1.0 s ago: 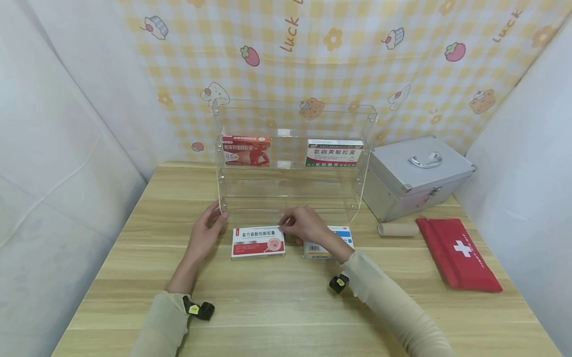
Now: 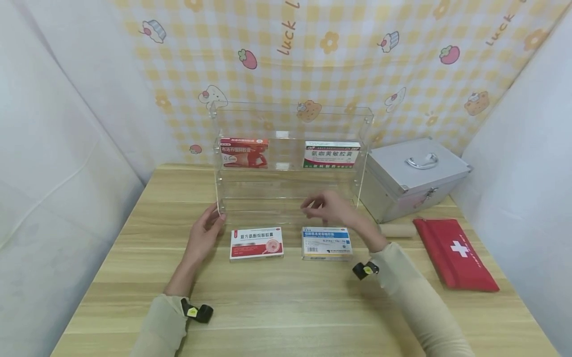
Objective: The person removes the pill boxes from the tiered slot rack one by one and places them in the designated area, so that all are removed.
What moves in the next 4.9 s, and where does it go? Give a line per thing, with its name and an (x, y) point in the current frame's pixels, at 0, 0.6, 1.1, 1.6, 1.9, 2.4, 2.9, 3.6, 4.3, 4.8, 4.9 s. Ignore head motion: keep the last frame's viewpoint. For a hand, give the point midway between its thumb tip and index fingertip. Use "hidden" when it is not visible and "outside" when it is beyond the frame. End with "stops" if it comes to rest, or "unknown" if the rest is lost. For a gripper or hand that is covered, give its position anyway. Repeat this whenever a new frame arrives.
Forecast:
right hand: (300, 211) (340, 163) (353, 145) (352, 145) (349, 145) (346, 149) (346, 150) (344, 149) (344, 146) (348, 137) (349, 135)

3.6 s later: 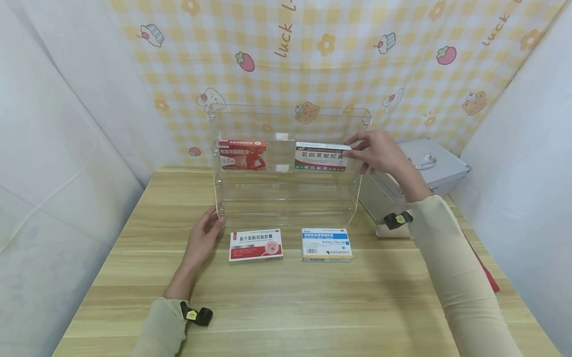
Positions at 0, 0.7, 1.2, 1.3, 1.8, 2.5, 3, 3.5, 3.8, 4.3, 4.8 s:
white, green and magenta pill box: (322, 157) (321, 155) (323, 148) (324, 146) (329, 133) (330, 133) (331, 144) (330, 157) (330, 162) (330, 177) (329, 192)
right hand: (342, 150) (342, 147) (346, 138) (347, 136) (354, 122) (357, 123) (358, 133) (357, 145) (357, 150) (355, 162) (355, 178)

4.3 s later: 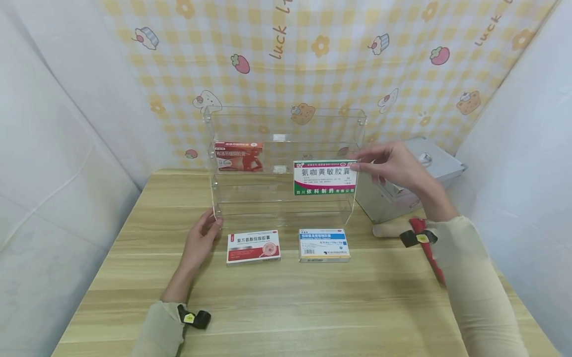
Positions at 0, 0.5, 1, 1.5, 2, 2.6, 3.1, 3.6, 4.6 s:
white, green and magenta pill box: (325, 178) (325, 193) (323, 206) (326, 216) (325, 227) (325, 244) (325, 259) (325, 267) (326, 274)
right hand: (351, 163) (350, 178) (348, 194) (350, 204) (349, 215) (348, 232) (348, 246) (347, 253) (348, 260)

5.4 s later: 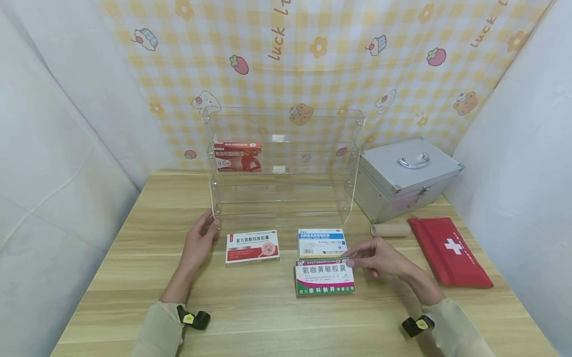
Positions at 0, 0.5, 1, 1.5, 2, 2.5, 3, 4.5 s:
right hand: (346, 263) (345, 268) (345, 268) (344, 269) (344, 269) (344, 269) (344, 250) (282, 145)

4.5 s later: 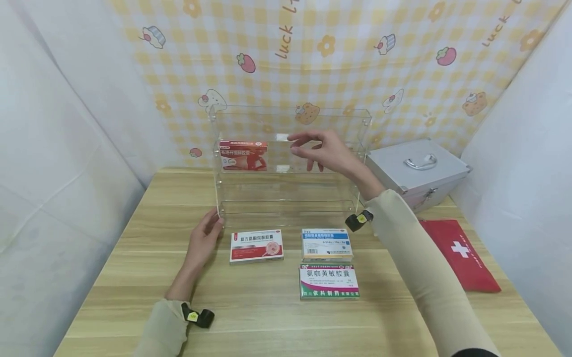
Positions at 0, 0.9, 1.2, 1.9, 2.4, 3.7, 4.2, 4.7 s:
right hand: (288, 144) (268, 140) (262, 140) (258, 147) (256, 149) (257, 148) (257, 146) (259, 142)

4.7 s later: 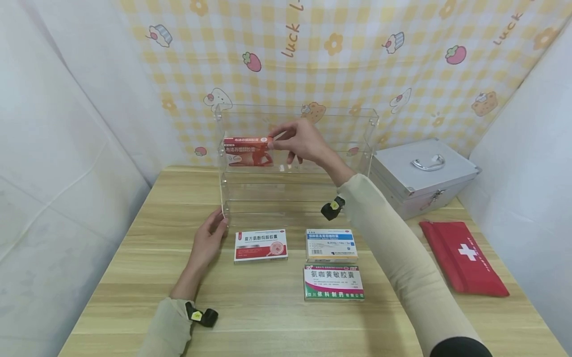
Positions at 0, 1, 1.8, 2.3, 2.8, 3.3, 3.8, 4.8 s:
red-orange pill box: (248, 152) (261, 134) (261, 147) (262, 154) (263, 159) (264, 164) (261, 182) (265, 216)
right hand: (265, 141) (282, 122) (284, 134) (285, 138) (286, 139) (286, 148) (282, 164) (283, 198)

